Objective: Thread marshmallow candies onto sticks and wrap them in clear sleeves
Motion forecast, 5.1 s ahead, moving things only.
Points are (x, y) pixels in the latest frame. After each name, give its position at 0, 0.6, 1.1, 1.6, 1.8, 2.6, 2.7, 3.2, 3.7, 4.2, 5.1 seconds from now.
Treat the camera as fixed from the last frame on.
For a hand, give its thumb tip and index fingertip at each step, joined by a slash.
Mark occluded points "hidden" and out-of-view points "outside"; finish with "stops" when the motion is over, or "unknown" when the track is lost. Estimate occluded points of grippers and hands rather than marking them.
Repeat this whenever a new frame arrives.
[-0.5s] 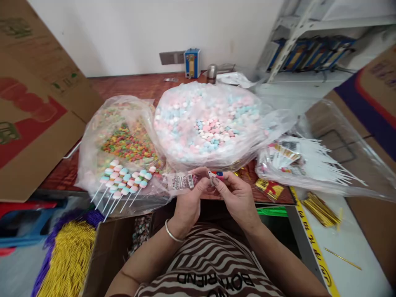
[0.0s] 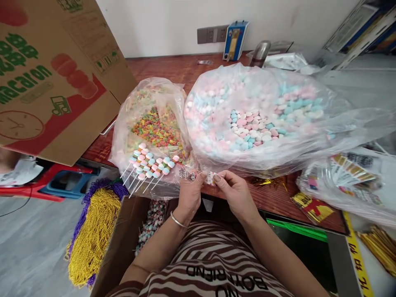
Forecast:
clear printed candy sleeve: (197, 176) (194, 172) (200, 173) (193, 175) (189, 174) (106, 211) (97, 215) (119, 189) (159, 173) (166, 174) (172, 173)
marshmallow candy skewer: (136, 156) (136, 156) (136, 156) (136, 156) (136, 156) (136, 156) (136, 158) (154, 164) (192, 174) (203, 178) (205, 181)
left hand: (209, 171)/(198, 171) (195, 162)/(194, 173) (205, 169)/(202, 166) (194, 170)/(192, 171) (190, 165)/(193, 170) (96, 203)/(101, 212) (88, 210)/(93, 218) (113, 181)/(117, 193) (157, 164)/(157, 174) (166, 167)/(166, 175) (176, 167)/(172, 171)
right hand: (213, 177)/(216, 186) (213, 184)/(211, 175) (211, 185)/(205, 186) (201, 187)/(200, 181) (199, 188)/(195, 176) (131, 177)/(133, 179) (121, 178)/(125, 178) (151, 168)/(156, 169) (220, 187)/(217, 188) (236, 196)/(232, 194) (233, 199)/(232, 205)

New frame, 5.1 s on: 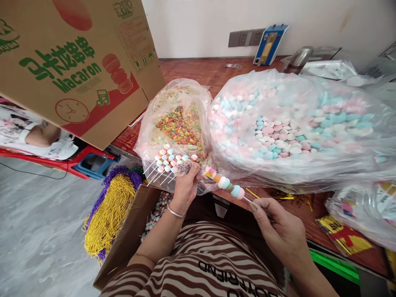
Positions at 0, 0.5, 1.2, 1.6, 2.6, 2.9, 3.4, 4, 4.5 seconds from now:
clear printed candy sleeve: (193, 169) (201, 167) (206, 169) (209, 170) (211, 170) (220, 171) (218, 169) (219, 165) (218, 157)
marshmallow candy skewer: (223, 183) (218, 184) (217, 184) (219, 182) (219, 182) (224, 183) (223, 179) (223, 175) (226, 171)
left hand: (199, 164)/(193, 167) (206, 158)/(203, 159) (206, 157)/(212, 160) (209, 158)/(214, 164) (205, 149)/(214, 160) (214, 154)/(226, 164) (218, 151)/(221, 157) (214, 152)/(222, 160) (212, 147)/(225, 147)
right hand: (253, 206)/(251, 211) (239, 207)/(239, 212) (233, 204)/(227, 210) (234, 198)/(229, 207) (233, 201)/(230, 203) (236, 197)/(231, 205) (236, 194)/(232, 203) (238, 197)/(235, 205) (243, 194)/(238, 202)

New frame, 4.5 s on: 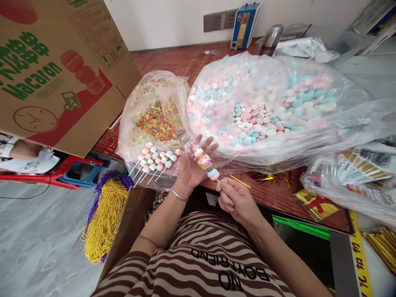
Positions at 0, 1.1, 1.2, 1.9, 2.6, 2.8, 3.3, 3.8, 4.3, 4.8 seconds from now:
clear printed candy sleeve: (194, 149) (202, 156) (205, 157) (207, 157) (212, 158) (208, 153) (213, 159) (209, 155) stops
marshmallow candy skewer: (205, 163) (208, 166) (210, 166) (209, 160) (214, 162) (213, 159) (216, 162) (214, 162) (211, 163) (211, 160)
left hand: (186, 141)/(202, 138) (203, 140)/(208, 149) (207, 142)/(214, 152) (207, 145)/(215, 146) (215, 141)/(217, 151) (211, 141)/(214, 146) (211, 141)/(217, 151) (213, 143)/(219, 152) (201, 134)/(204, 134) (208, 137)/(214, 144)
right hand: (221, 182)/(218, 190) (222, 182)/(220, 191) (222, 180)/(219, 188) (226, 180)/(220, 189) (222, 182)/(219, 182) (227, 178)/(222, 184) (224, 179)/(222, 185) (228, 183)/(223, 193) (229, 184)/(223, 188) (226, 180)/(219, 189)

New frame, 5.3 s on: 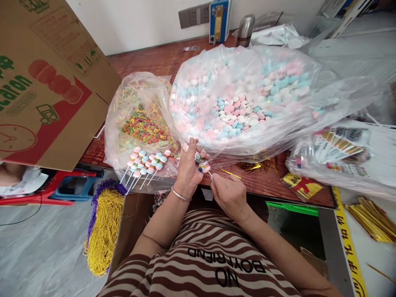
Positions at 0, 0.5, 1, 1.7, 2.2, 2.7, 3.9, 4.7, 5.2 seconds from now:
clear printed candy sleeve: (196, 158) (213, 145) (209, 147) (194, 155) (203, 148) (203, 150) (205, 151) (202, 152) (193, 164)
marshmallow candy skewer: (198, 159) (214, 148) (211, 149) (195, 157) (204, 149) (204, 153) (205, 152) (204, 153) (196, 165)
left hand: (196, 134)/(200, 141) (213, 164)/(214, 158) (214, 168)/(215, 167) (201, 148)/(203, 146) (212, 166)/(209, 160) (219, 177)/(223, 179) (216, 173)/(218, 177) (217, 168)/(217, 164) (214, 180)/(213, 183)
right hand: (212, 179)/(212, 187) (219, 171)/(216, 177) (218, 172)/(216, 179) (214, 177)/(212, 187) (216, 174)/(214, 179) (216, 172)/(215, 179) (219, 172)/(217, 183) (224, 165)/(221, 172) (212, 178)/(210, 185)

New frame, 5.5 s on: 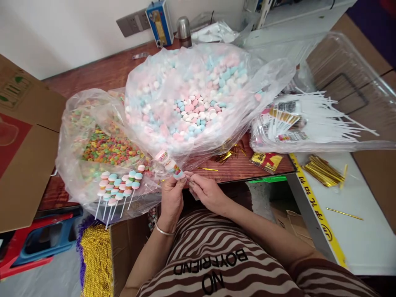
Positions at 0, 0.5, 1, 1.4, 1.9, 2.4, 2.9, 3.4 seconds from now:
clear printed candy sleeve: (170, 165) (175, 165) (198, 164) (197, 160) (187, 155) (187, 155) (187, 152) (173, 184)
marshmallow candy skewer: (172, 167) (174, 167) (196, 165) (196, 162) (187, 158) (186, 157) (186, 155) (176, 183)
gold twist tie: (210, 169) (199, 170) (185, 171) (186, 174) (186, 173) (185, 172) (184, 169) (184, 180)
left hand: (186, 176)/(186, 176) (172, 177)/(176, 185) (183, 178)/(186, 172) (183, 174)/(187, 172) (188, 172)/(189, 173) (183, 172)/(188, 176) (183, 173)/(190, 171) (181, 185)/(175, 171)
right hand: (191, 183)/(188, 190) (212, 168)/(211, 171) (186, 177)/(192, 185) (188, 176)/(190, 180) (191, 172)/(192, 175) (186, 173)/(190, 168) (185, 171)/(186, 173) (187, 179)/(189, 184)

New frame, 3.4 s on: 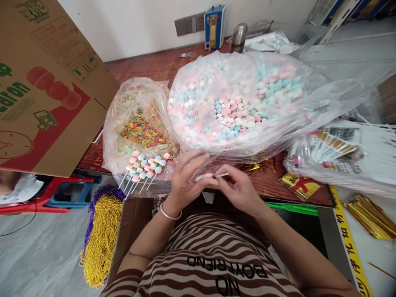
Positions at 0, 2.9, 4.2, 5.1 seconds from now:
clear printed candy sleeve: hidden hidden (203, 171) (194, 169)
left hand: (212, 179)/(209, 165) (206, 207)/(212, 195) (208, 167)/(201, 167) (195, 159)/(198, 163)
right hand: (216, 176)/(216, 182) (301, 137)/(301, 129) (215, 174)/(219, 183) (207, 187)/(204, 174)

